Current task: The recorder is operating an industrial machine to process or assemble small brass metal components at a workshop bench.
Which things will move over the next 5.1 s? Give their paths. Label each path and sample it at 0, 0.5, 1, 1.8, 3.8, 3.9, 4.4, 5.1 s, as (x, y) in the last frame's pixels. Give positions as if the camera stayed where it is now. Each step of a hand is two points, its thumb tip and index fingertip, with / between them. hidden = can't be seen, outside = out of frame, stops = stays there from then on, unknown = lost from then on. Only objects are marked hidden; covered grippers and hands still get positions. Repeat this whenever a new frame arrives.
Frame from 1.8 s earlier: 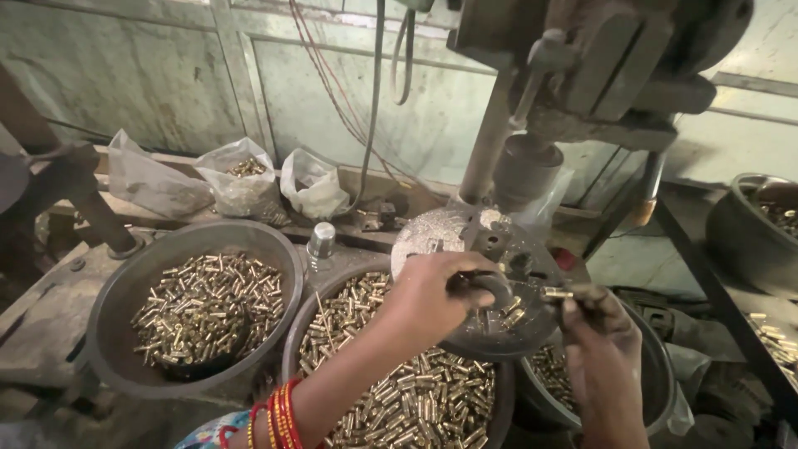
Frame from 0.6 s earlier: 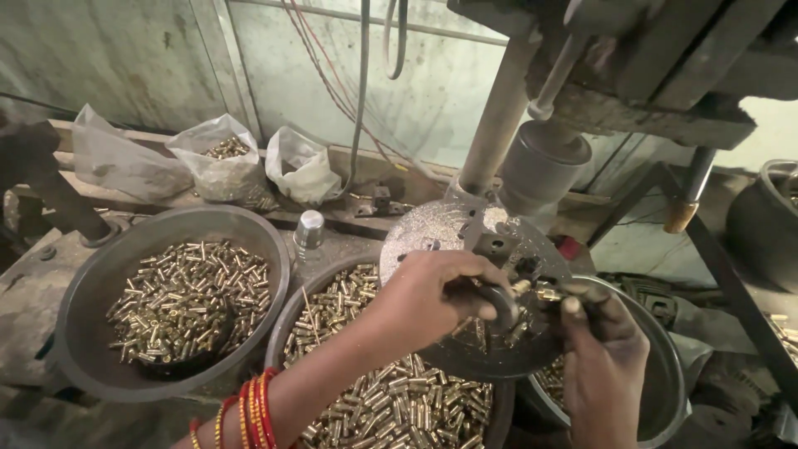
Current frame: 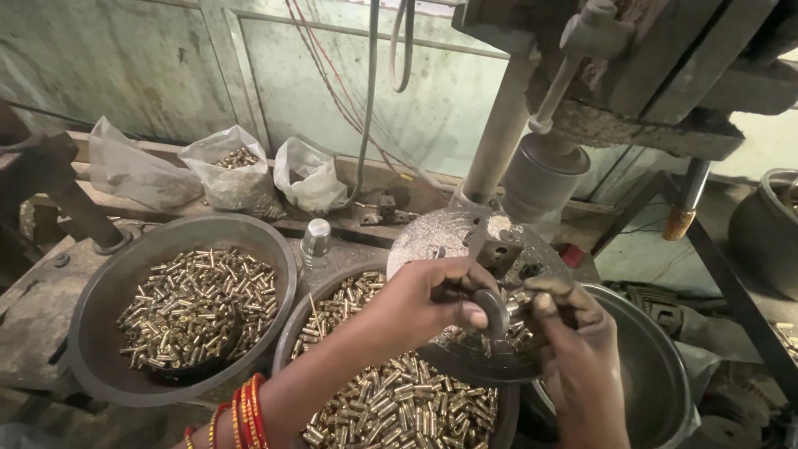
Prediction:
dark metal holder tool with round collar: (490, 312) (491, 308) (492, 305) (503, 274) (503, 283) (498, 276) (497, 280) (510, 274)
left hand: (486, 319)/(496, 297) (487, 315)/(495, 301) (490, 312)/(499, 295) (500, 281)/(491, 254) (486, 286)/(483, 220) (483, 287)/(482, 216) (483, 286)/(501, 251) (505, 284)/(518, 259)
right hand: (538, 298)/(535, 288) (542, 303)/(541, 293) (531, 308)/(528, 290) (544, 309)/(542, 287) (630, 177)/(651, 179) (628, 166)/(652, 160) (633, 232)/(627, 216) (536, 345)/(535, 348)

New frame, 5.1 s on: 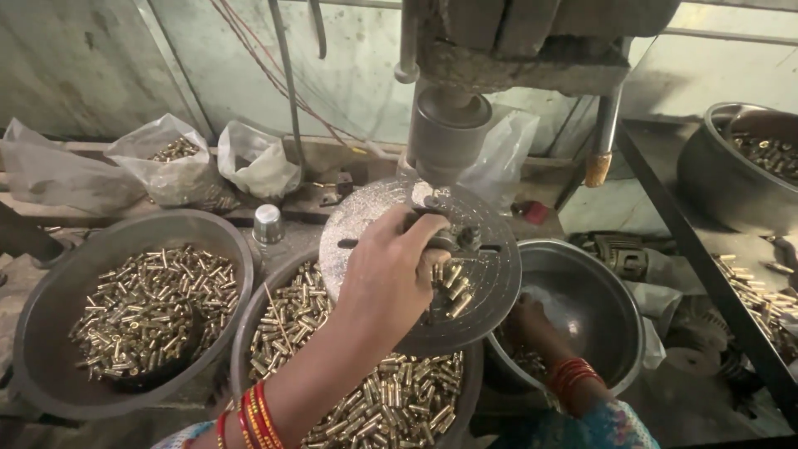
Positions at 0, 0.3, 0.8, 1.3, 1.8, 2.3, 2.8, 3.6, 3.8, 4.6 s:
dark metal holder tool with round collar: (439, 241) (437, 246) (415, 273) (412, 293) (431, 307) (429, 321) (411, 368) (412, 314) (413, 309) (419, 244)
small brass pin: hidden hidden hidden (528, 294) (469, 290) (473, 302) (454, 296) (450, 299) (448, 296) hidden
left hand: (435, 251)/(444, 224) (436, 254)/(445, 230) (426, 293)/(430, 267) (415, 313)/(428, 280) (429, 327)/(444, 300) (431, 337)/(446, 305) (404, 373)/(421, 350) (405, 325)/(417, 305) (412, 317)/(419, 299) (417, 252)/(419, 226)
right hand: (505, 307)/(505, 310) (502, 329)/(499, 326) (557, 310)/(550, 299) (538, 298)/(518, 281) (487, 293)/(479, 282) (471, 301)/(467, 291) (469, 296)/(465, 280) (464, 297)/(461, 284) (458, 296)/(455, 284) (459, 278)/(454, 260)

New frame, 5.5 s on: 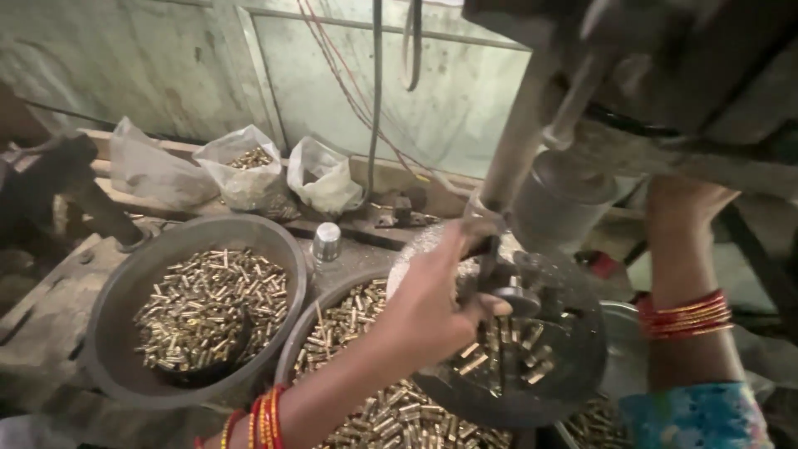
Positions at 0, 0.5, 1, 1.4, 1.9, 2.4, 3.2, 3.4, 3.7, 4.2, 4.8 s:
dark metal holder tool with round collar: (511, 301) (508, 286) (513, 294) (488, 302) (482, 297) (545, 360) (523, 337) (513, 301) (516, 309) (516, 286) (514, 290)
small brass pin: hidden hidden hidden hidden hidden (615, 350) (550, 354) (518, 276) (526, 282) hidden hidden
left hand: (490, 297)/(495, 229) (510, 287)/(518, 267) (521, 299)/(526, 276) (498, 322)/(505, 293) (496, 318)/(493, 274) (547, 387)/(558, 350) (514, 344)/(525, 329) (507, 310)/(508, 281) (519, 316)/(525, 285) (511, 298)/(504, 263) (502, 294)/(500, 215)
right hand: (675, 120)/(710, 92) (673, 225)/(671, 201) (552, 380)/(539, 371) (557, 398)/(545, 383) (570, 405)/(558, 383) (624, 357)/(629, 337) (562, 340)/(565, 311) (570, 341)/(571, 317) (570, 345)/(565, 326) (575, 353)/(562, 333) (677, 132)/(714, 104)

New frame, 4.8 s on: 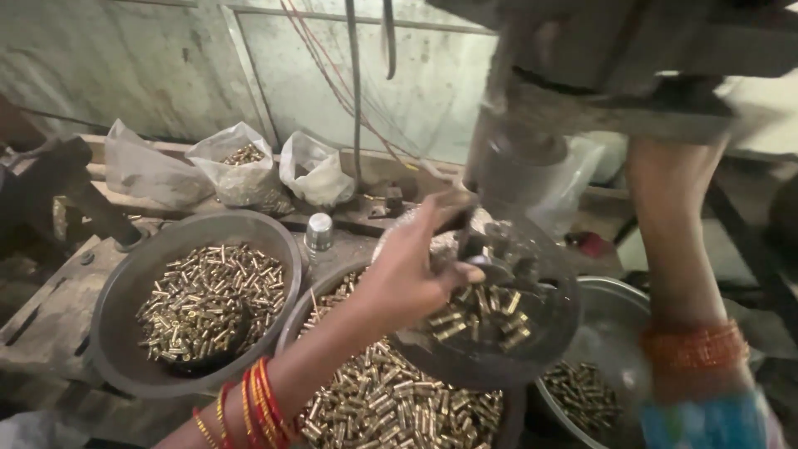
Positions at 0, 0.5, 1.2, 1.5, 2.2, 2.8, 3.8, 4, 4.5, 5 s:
dark metal holder tool with round collar: (486, 268) (494, 273) (433, 286) (384, 270) (357, 281) (359, 280) (341, 324) (351, 355) (406, 322) (437, 283)
small pile of brass pins: (484, 317) (484, 317) (484, 317) (419, 294) hidden hidden hidden hidden hidden hidden
left hand: (474, 272)/(471, 198) (486, 273)/(471, 227) (441, 298)/(455, 280) (393, 272)/(384, 234) (357, 274)/(363, 270) (358, 270)/(364, 266) (350, 324)/(358, 320) (347, 351)/(348, 338) (414, 329)/(431, 303) (435, 280)/(451, 268)
right hand: (642, 113)/(675, 83) (641, 108)/(655, 96) (537, 300)/(539, 268) (437, 298)/(436, 260) (487, 260)/(490, 266) (479, 238)/(464, 263) (486, 400)/(467, 372) (613, 389)/(607, 367) (541, 397)/(533, 382) (544, 391)/(540, 362)

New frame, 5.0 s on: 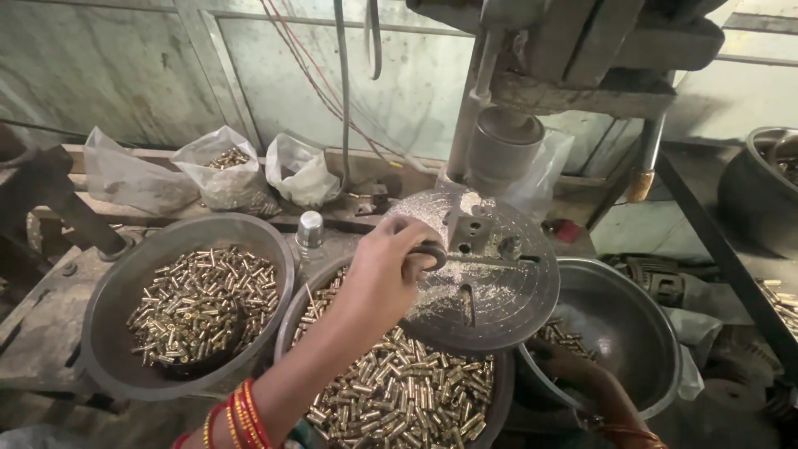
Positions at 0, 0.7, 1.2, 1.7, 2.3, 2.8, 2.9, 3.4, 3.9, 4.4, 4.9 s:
dark metal holder tool with round collar: (426, 256) (437, 262) (436, 264) (442, 275) (465, 294) (452, 289) (452, 291) (453, 296) (454, 286) (449, 250) (459, 252)
small brass pin: hidden hidden hidden hidden (501, 293) (496, 279) (486, 279) (486, 285) (483, 279) (466, 230) (475, 230)
left hand: (424, 254)/(439, 242) (437, 264)/(447, 249) (438, 275)/(447, 252) (445, 280)/(450, 256) (467, 298)/(476, 283) (451, 296)/(461, 278) (450, 297)/(461, 281) (449, 301)/(460, 286) (452, 295)/(466, 276) (448, 253)/(457, 243) (454, 253)/(464, 241)
right hand: (525, 366)/(521, 341) (534, 350)/(532, 345) (551, 329)/(536, 340) (589, 324)/(593, 304) (503, 302)/(506, 281) (505, 281)/(500, 265) (502, 278)/(492, 265) (506, 279)/(496, 271) (493, 276)/(472, 270) (491, 275)/(493, 245) (481, 274)/(494, 242)

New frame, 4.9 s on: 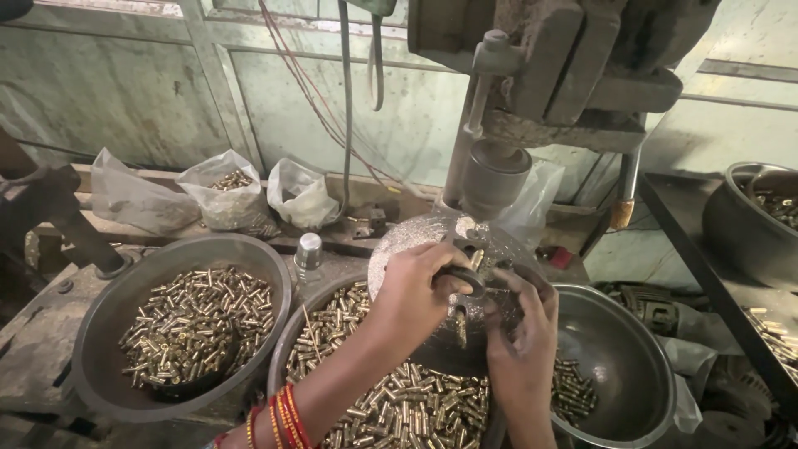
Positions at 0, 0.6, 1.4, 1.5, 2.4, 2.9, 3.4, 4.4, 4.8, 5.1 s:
dark metal holder tool with round collar: (461, 279) (445, 282) (454, 277) (457, 281) (464, 271) (465, 265) (472, 279) (471, 277) (465, 292) (449, 293)
left hand: (457, 280)/(466, 269) (444, 282)/(454, 268) (445, 282)/(454, 268) (452, 286)/(459, 276) (481, 277)/(445, 198) (475, 274)/(442, 205) (485, 286)/(450, 211) (468, 285)/(476, 258) (475, 299)/(482, 286) (452, 311)/(464, 288)
right hand: (482, 301)/(495, 271) (486, 302)/(496, 271) (486, 303)/(496, 271) (485, 303)/(496, 270) (485, 308)/(497, 273) (554, 277)/(597, 250) (596, 115)/(623, 86) (505, 338)/(499, 343) (527, 345)/(525, 336) (563, 309)/(570, 293)

